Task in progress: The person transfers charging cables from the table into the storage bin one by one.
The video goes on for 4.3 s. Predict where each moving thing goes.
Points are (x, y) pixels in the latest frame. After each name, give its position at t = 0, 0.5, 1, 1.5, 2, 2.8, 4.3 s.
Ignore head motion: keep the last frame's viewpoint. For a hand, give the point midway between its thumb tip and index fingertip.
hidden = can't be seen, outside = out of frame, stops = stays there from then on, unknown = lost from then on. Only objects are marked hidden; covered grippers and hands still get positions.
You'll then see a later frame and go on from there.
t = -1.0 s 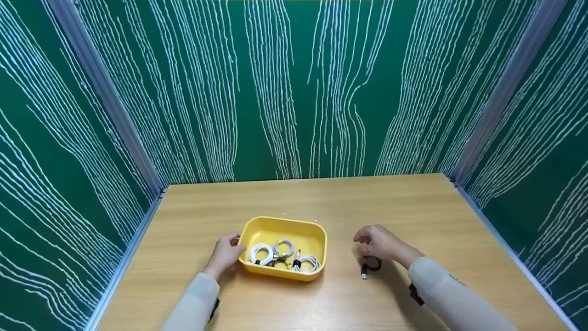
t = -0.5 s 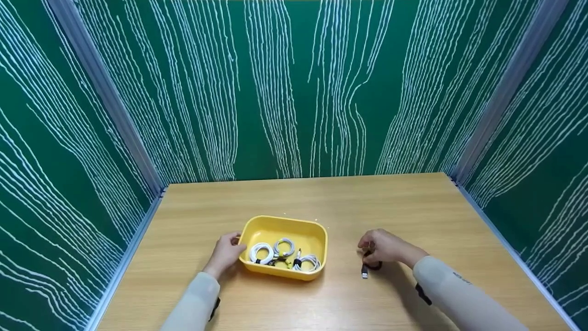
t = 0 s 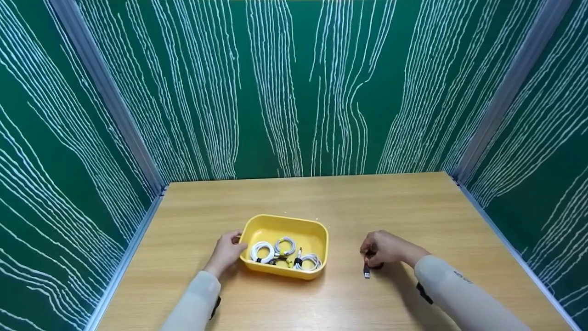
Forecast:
coiled black charging cable: (373, 263) (374, 265) (373, 269) (366, 259) (360, 245) (344, 237) (309, 235)
right hand: (376, 258) (379, 261) (378, 262) (373, 251) (370, 238) (353, 228) (318, 227)

